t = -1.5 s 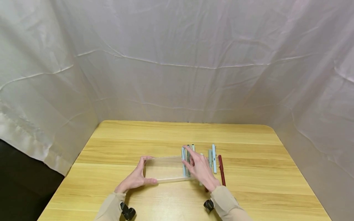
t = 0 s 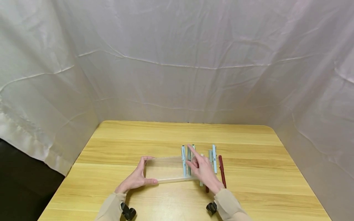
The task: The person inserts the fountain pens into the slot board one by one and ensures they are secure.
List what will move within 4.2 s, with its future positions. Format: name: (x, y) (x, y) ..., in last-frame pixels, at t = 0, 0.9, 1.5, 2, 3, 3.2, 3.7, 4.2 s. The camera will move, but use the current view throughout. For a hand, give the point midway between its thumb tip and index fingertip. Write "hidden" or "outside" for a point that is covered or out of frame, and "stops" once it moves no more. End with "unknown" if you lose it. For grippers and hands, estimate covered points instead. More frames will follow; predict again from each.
right hand: (188, 154) (223, 157) (223, 159) stops

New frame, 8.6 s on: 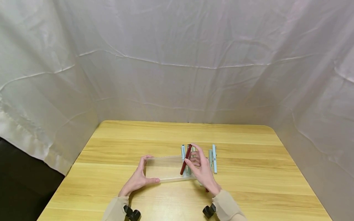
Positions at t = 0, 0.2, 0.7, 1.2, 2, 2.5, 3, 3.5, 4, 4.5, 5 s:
dark red fountain pen: (186, 160) (185, 160) (184, 161) (182, 161) (180, 163) stops
right hand: (189, 152) (188, 153) (186, 154) (183, 155) (180, 158) (180, 157) (179, 155) (179, 153) (179, 153) (179, 153) (184, 153)

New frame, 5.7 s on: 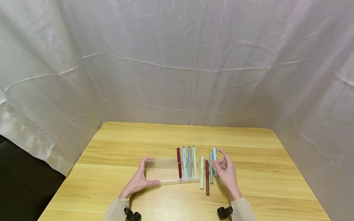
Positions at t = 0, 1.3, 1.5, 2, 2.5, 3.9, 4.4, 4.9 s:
light blue fountain pen: (215, 161) (215, 162) (215, 162) (217, 164) (218, 167) (219, 170) stops
right hand: (216, 156) (216, 162) (216, 162) (218, 163) (219, 161) stops

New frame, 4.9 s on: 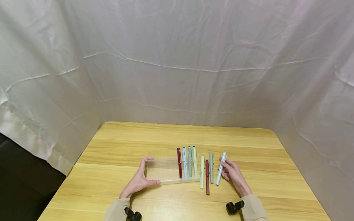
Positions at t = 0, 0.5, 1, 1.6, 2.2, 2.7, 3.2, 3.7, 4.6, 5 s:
light blue fountain pen: (221, 168) (221, 168) (222, 166) (223, 164) (212, 162) (200, 159) (191, 159) (183, 161) (178, 163) (177, 164)
right hand: (221, 160) (222, 159) (223, 158) (226, 156) (215, 155) (202, 153) (193, 153) (185, 154) (179, 159) (178, 159)

